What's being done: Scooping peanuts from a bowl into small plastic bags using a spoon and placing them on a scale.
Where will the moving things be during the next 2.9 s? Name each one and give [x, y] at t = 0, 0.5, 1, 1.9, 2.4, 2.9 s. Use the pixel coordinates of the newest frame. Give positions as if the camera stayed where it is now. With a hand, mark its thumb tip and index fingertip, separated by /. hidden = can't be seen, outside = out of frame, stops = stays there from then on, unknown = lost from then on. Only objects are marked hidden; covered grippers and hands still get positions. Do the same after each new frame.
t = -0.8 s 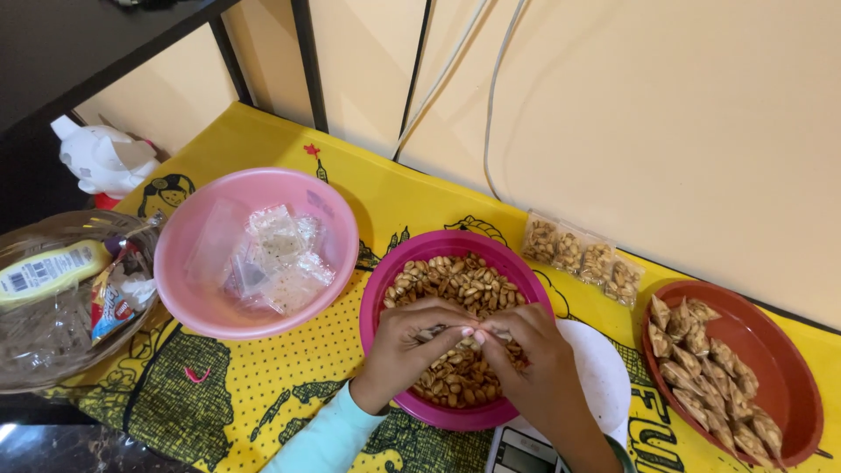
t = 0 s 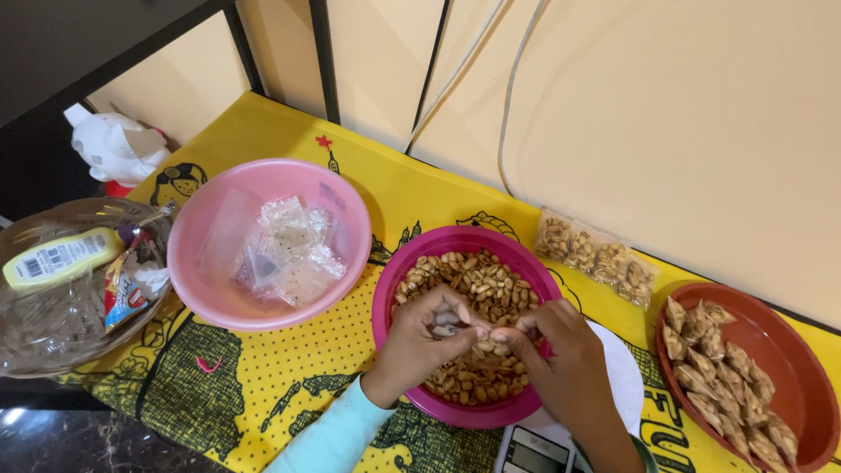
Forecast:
small plastic bag of peanuts: [490, 340] [483, 331] [503, 316] [802, 256] [744, 296] hidden
left hand: [480, 334]/[468, 323] [476, 323]/[455, 308] [493, 346]/[492, 312] [426, 279]/[445, 280] [420, 268]/[429, 249] [439, 282]/[448, 269]
right hand: [501, 335]/[525, 337] [478, 357]/[479, 317] [500, 334]/[498, 301] [797, 259]/[830, 243] [746, 305]/[755, 298] [675, 366]/[669, 340]

